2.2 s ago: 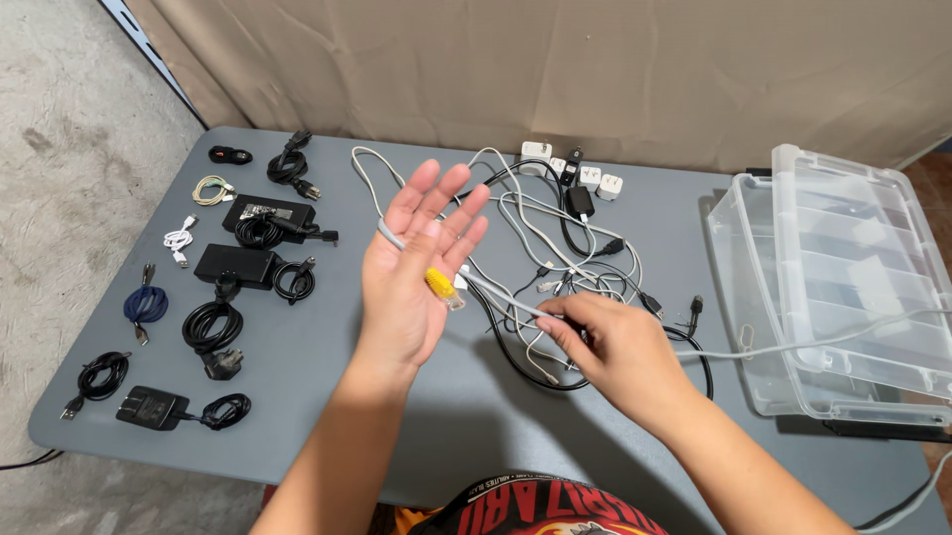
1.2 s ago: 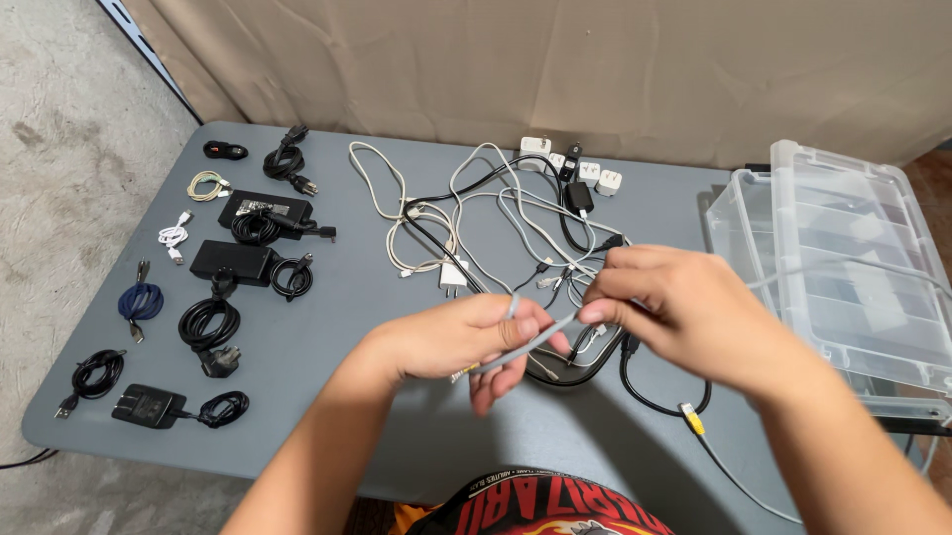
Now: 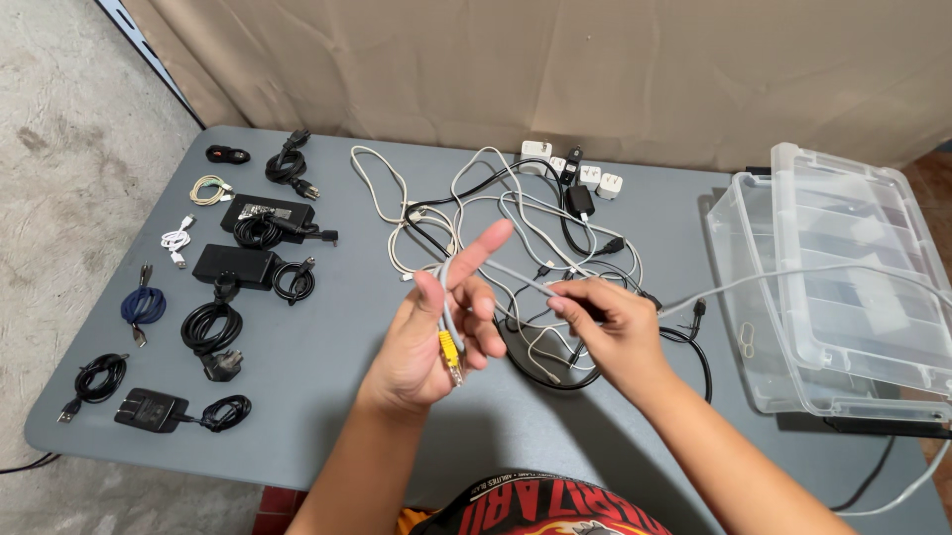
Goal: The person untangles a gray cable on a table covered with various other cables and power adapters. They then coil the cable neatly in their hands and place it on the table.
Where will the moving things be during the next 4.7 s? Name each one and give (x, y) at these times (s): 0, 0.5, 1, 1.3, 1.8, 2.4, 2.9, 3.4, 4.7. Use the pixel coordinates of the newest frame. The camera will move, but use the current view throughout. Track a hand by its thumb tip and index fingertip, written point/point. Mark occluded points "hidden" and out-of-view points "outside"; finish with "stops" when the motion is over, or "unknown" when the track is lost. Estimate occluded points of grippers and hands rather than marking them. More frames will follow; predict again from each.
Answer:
gray ethernet cable with yellow plugs: (513, 276) (462, 321) (462, 303) (467, 299) (516, 347) (491, 312) (492, 304) (485, 298) (459, 318)
left hand: (408, 276)/(495, 237) (433, 273)/(466, 211) (442, 255)/(453, 200) (492, 296)/(534, 270) (539, 404)/(603, 362) (506, 322)/(561, 265) (509, 296)/(551, 257) (500, 288)/(548, 263) (389, 250)/(368, 202)
right hand: (555, 304)/(552, 291) (535, 317)/(523, 326) (516, 326)/(499, 349) (523, 327)/(507, 298) (543, 335)/(541, 303) (529, 349)/(525, 302) (533, 331)/(517, 320) (526, 333)/(509, 335) (555, 364)/(550, 377)

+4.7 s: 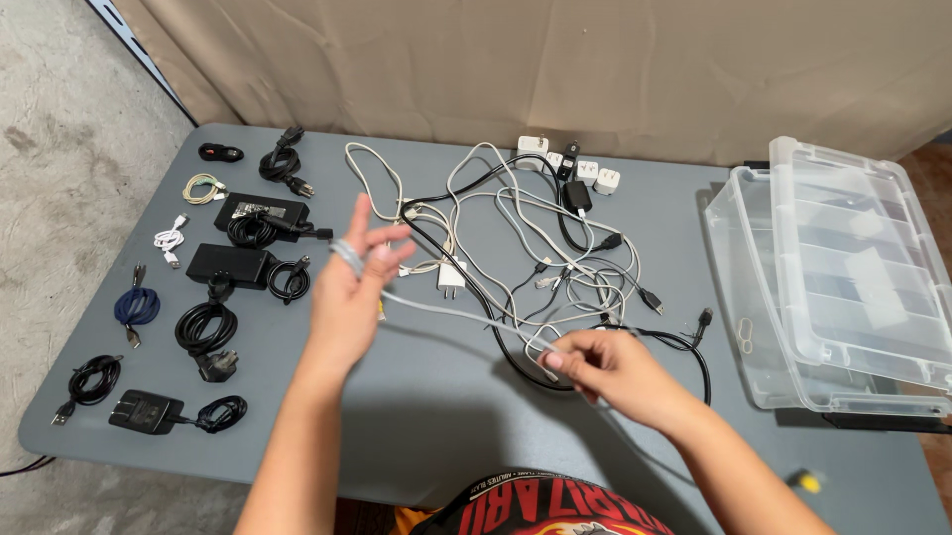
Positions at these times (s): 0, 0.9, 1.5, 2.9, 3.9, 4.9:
gray ethernet cable with yellow plugs: (454, 315) (545, 330) (528, 378) (502, 295) (478, 300) (444, 275)
left hand: (382, 248)/(361, 199) (495, 354)/(497, 357) (531, 449)/(597, 413) (523, 300)/(559, 254) (501, 313)/(522, 233) (467, 260)/(439, 216)
right hand: (550, 361)/(546, 374) (601, 301)/(600, 290) (593, 257)/(591, 259) (554, 313)/(548, 310) (552, 316)/(540, 304) (521, 347)/(519, 330)

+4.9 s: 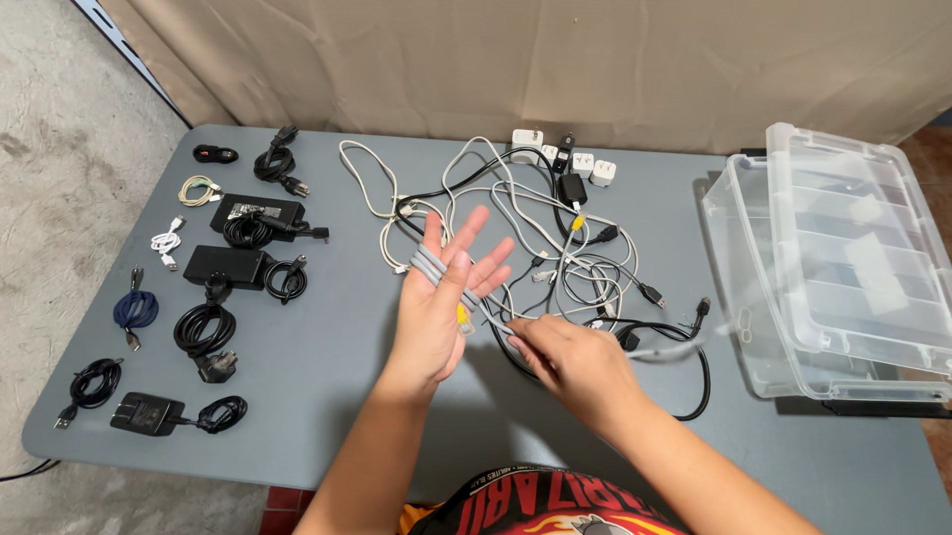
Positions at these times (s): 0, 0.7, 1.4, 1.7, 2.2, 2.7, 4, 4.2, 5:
gray ethernet cable with yellow plugs: (436, 272) (486, 291) (532, 333) (520, 327) (424, 265) (403, 265) (392, 263) (457, 291) (483, 372)
left hand: (458, 257)/(430, 212) (510, 311)/(496, 239) (553, 363)/(595, 356) (538, 360)/(585, 289) (435, 256)/(450, 206) (439, 255)/(388, 186) (425, 255)/(424, 197) (467, 318)/(489, 247) (495, 402)/(545, 394)
right hand: (516, 344)/(513, 326) (531, 357)/(547, 343) (561, 297)/(560, 303) (562, 291)/(545, 282) (539, 323)/(519, 320) (522, 344)/(507, 354) (555, 369)/(537, 385) (594, 354)/(571, 372) (712, 174)/(629, 191)

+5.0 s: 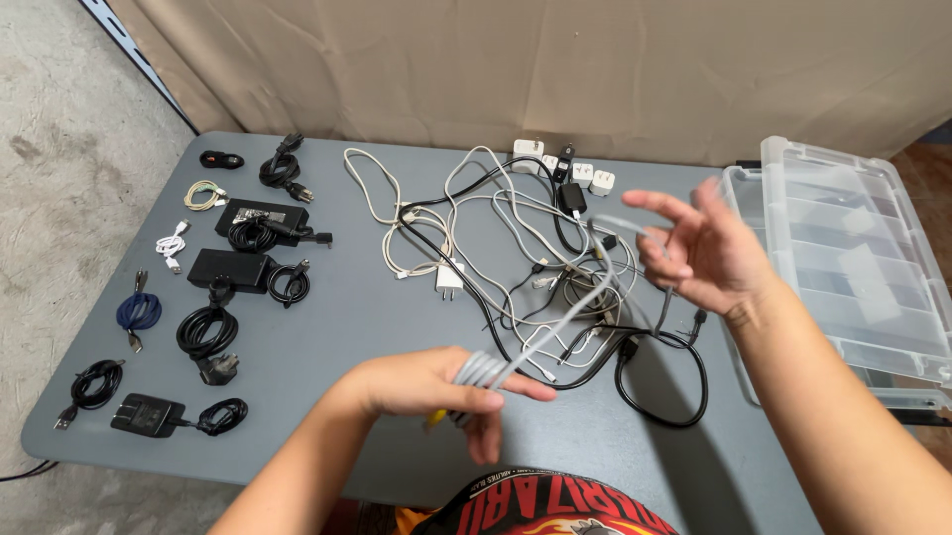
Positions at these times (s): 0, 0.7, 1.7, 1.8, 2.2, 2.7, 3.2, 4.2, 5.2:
gray ethernet cable with yellow plugs: (485, 373) (377, 310) (357, 310) (358, 312) (360, 305) (328, 302) (322, 272) (475, 330) (483, 286)
left hand: (497, 401)/(545, 396) (390, 331)/(411, 330) (378, 332)/(398, 335) (381, 333)/(400, 338) (377, 329)/(399, 338) (349, 325)/(369, 335) (341, 300)/(347, 314) (489, 386)/(550, 303) (516, 290)/(492, 224)
right hand: (708, 186)/(629, 202) (618, 211)/(627, 217) (578, 212)/(569, 219) (585, 198)/(582, 205) (581, 239)/(555, 221) (547, 256)/(524, 244) (544, 319)/(507, 312) (546, 223)/(533, 203) (503, 331)/(491, 331)

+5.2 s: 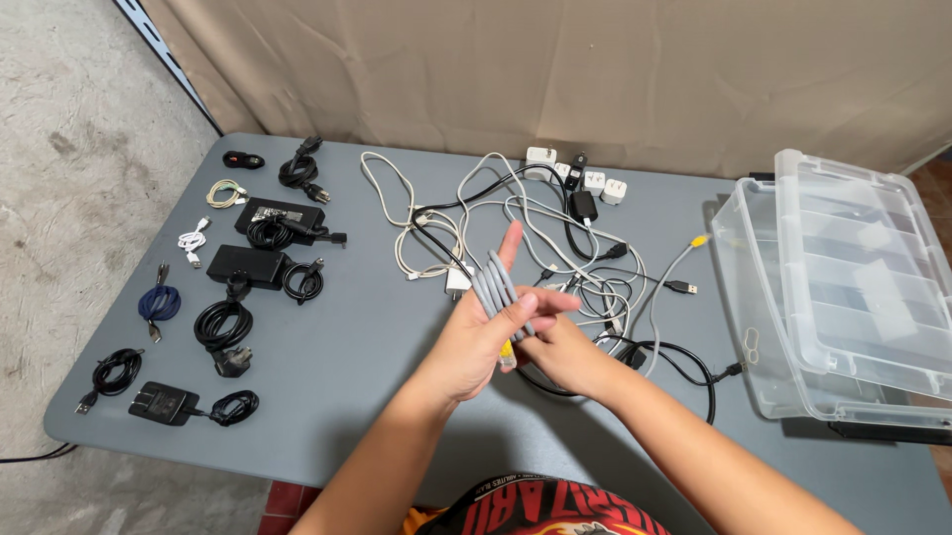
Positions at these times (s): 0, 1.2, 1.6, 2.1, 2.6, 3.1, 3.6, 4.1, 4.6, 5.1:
gray ethernet cable with yellow plugs: (495, 290) (523, 304) (521, 303) (511, 297) (481, 280) (453, 271) (469, 282) (480, 289) (492, 291) (482, 287)
left hand: (529, 294)/(507, 228) (557, 313)/(584, 305) (559, 316)/(553, 243) (548, 297)/(543, 236) (515, 279)/(498, 220) (489, 266)/(442, 213) (502, 275)/(459, 235) (510, 280)/(473, 251) (537, 292)/(511, 246) (515, 286)/(476, 233)
right hand: (514, 335)/(502, 335) (543, 303)/(534, 285) (541, 294)/(520, 285) (543, 298)/(534, 289) (536, 308)/(527, 309) (526, 325)/(522, 309) (517, 330)/(524, 314) (525, 330)/(534, 322) (532, 338)/(542, 335) (536, 351)/(546, 338)

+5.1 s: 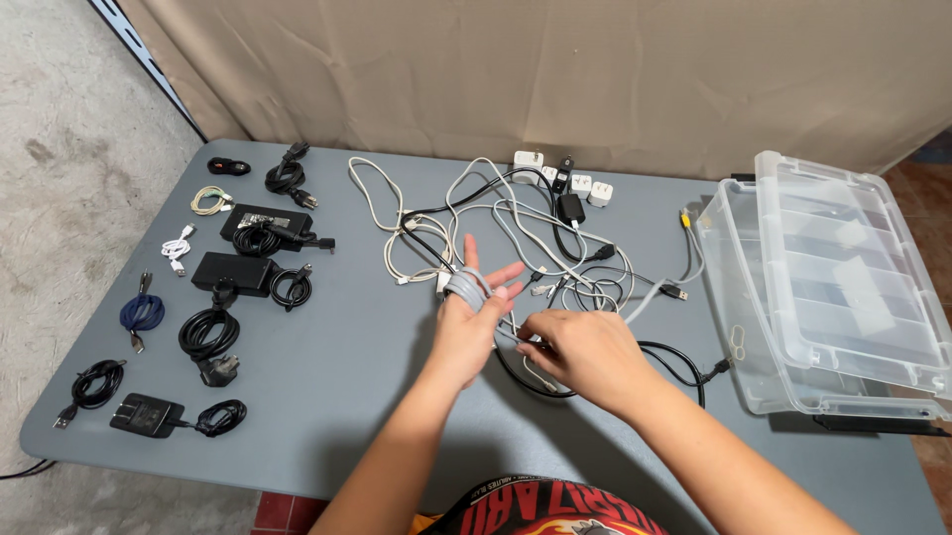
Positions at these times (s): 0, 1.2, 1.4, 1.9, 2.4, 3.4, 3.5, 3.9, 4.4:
gray ethernet cable with yellow plugs: (469, 288) (511, 327) (510, 329) (515, 343) (524, 342) (534, 341) (539, 340) (507, 324) (468, 298)
left hand: (501, 287)/(462, 236) (539, 353)/(559, 344) (536, 354)/(553, 354) (536, 361)/(550, 381) (551, 366)/(574, 361) (561, 348)/(597, 319) (564, 348)/(600, 316) (530, 335)/(562, 288) (481, 277)/(485, 224)
right hand: (523, 351)/(532, 338) (546, 331)/(538, 313) (558, 347)/(521, 310) (546, 345)/(504, 307) (547, 342)/(508, 306) (545, 328)/(525, 290) (548, 330)/(531, 292) (582, 294)/(570, 284) (534, 313)/(518, 310)

